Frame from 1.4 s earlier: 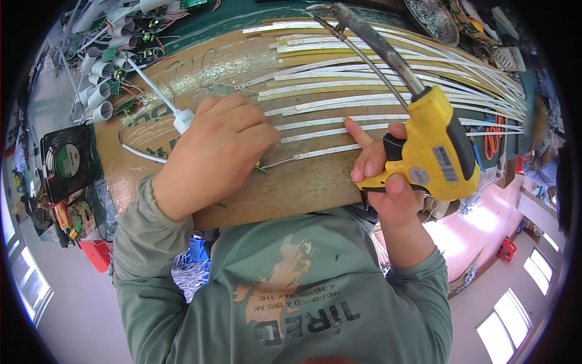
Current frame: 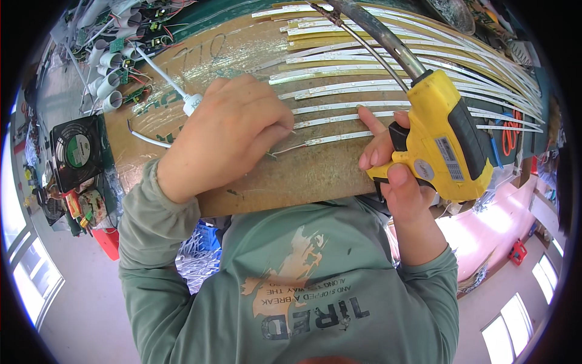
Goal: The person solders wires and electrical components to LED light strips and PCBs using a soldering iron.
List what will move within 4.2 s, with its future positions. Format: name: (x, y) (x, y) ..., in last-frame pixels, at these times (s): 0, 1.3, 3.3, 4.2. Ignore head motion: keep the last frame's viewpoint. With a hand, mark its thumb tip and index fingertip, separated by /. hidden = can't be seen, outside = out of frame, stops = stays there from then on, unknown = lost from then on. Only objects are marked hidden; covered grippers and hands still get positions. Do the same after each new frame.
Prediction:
yellow soldering gun: hidden (394, 210) (406, 210) (404, 214)

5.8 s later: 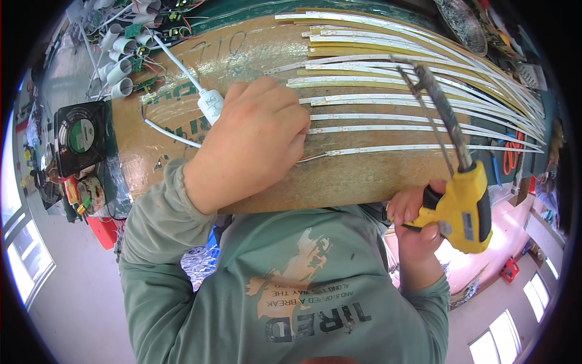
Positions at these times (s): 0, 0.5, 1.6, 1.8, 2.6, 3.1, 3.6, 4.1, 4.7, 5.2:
yellow soldering gun: (466, 198) (469, 144) (456, 144) (456, 151) (450, 147) (447, 151) (436, 187) (398, 216) stops
LED driver with white cap and cable: (211, 106) (211, 106) (210, 140) (226, 161) (187, 123) stops
LED driver with white cap and cable: (122, 88) (122, 88) (122, 88) (122, 88) (100, 77) (198, 113) (194, 121) stops
white LED strip: (420, 128) (420, 128) (419, 124) (419, 149) (410, 148) stops
left hand: (294, 135)/(296, 130) (293, 135)/(295, 131) (261, 173)/(256, 138) (266, 183)/(263, 153) (122, 86)/(127, 67) (285, 120)/(290, 109) (285, 125)/(285, 119) (284, 127)/(289, 122) unknown
right hand: (435, 237)/(429, 171) (445, 184)/(424, 125) (421, 184)/(416, 123) (422, 187)/(420, 128) (417, 182)/(418, 129) (403, 187)/(407, 125) (397, 233)/(393, 158) (362, 241)/(366, 234) (359, 235)/(363, 234) (364, 238)/(365, 233)

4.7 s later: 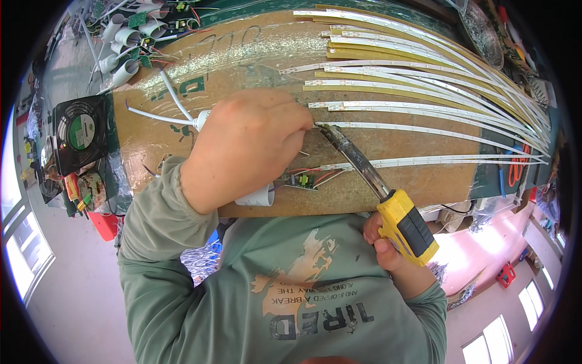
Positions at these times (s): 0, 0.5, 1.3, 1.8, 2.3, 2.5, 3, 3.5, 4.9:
yellow soldering gun: (402, 219) (404, 222) (417, 227) (436, 229) (465, 195) (465, 196) (465, 195) (464, 189) (462, 194)
LED driver with white cap and cable: (204, 121) (204, 121) (204, 121) (206, 121) (206, 122) (205, 122) (206, 119) (219, 123) (209, 120)
right hand: (365, 240)/(369, 239) (370, 243)/(370, 237) (384, 250)/(381, 233) (399, 265)/(405, 200) (432, 232)/(429, 166) (431, 232)/(428, 165) (431, 232)/(429, 164) (437, 223)/(437, 164) (431, 232)/(428, 165)

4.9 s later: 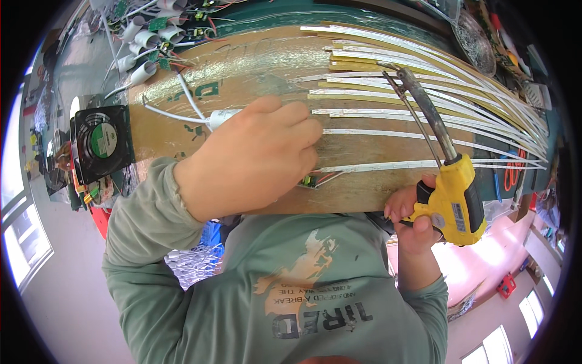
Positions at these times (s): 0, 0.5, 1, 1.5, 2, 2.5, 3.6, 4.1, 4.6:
yellow soldering gun: (454, 193) (457, 152) (445, 151) (457, 190) (401, 230) (399, 226) (496, 142) (468, 147) (461, 145)
white LED strip: (426, 136) (407, 136) (406, 137) (422, 139) stops
left hand: (287, 174)/(298, 158) (290, 149)/(300, 145) (303, 137)/(307, 130) (302, 139)/(306, 133) unknown
right hand: (425, 228)/(422, 168) (416, 198)/(410, 128) (410, 194)/(404, 131) (411, 232)/(415, 151) (368, 252)/(372, 245) (365, 246)/(367, 242) (474, 161)/(465, 122) (425, 183)/(425, 137) (418, 176)/(426, 131)

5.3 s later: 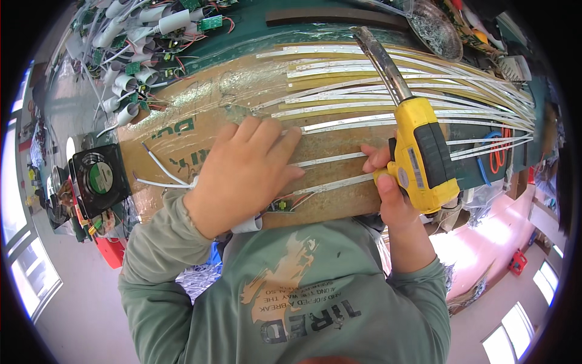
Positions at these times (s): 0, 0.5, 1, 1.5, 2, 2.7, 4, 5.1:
yellow soldering gun: (420, 146) (424, 143) (431, 153) (432, 141) (438, 150) (435, 147) (391, 221) (389, 217)
LED driver with white cap and cable: (127, 115) (127, 115) (127, 115) (127, 115) (122, 125) (126, 122) (196, 150) (199, 153)
white LED strip: (391, 122) (390, 135) (390, 129) stops
left hand: (289, 174)/(298, 134) (304, 178)/(312, 126) (273, 188)/(265, 127) (279, 179)/(276, 129) (160, 117)/(159, 105) (158, 119)/(161, 107) (267, 156)/(276, 148) (267, 158)/(281, 146)
right hand: (374, 179)/(384, 141) (378, 182)/(391, 127) (387, 184)/(400, 126) (400, 183)/(395, 125) (402, 190)/(402, 126) (402, 190)/(397, 127) (354, 248)/(362, 242) (357, 246)/(366, 243)

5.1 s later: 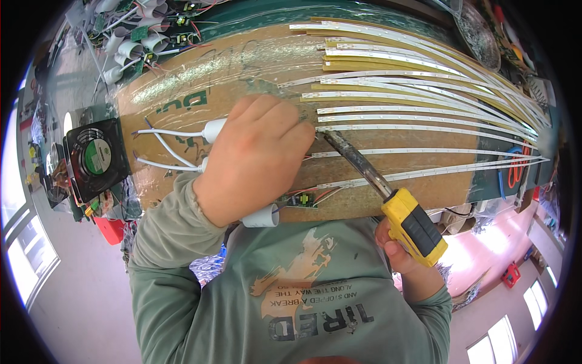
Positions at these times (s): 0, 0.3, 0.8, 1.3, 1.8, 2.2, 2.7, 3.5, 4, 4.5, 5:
right hand: (374, 245)/(381, 242) (389, 246)/(388, 239) (387, 245)/(388, 240) (383, 243)/(385, 236) (380, 243)/(383, 238) (380, 243)/(384, 239) (379, 244)/(384, 240) (375, 246)/(378, 242) (389, 246)/(386, 238) (386, 245)/(386, 238) (384, 245)/(384, 238)

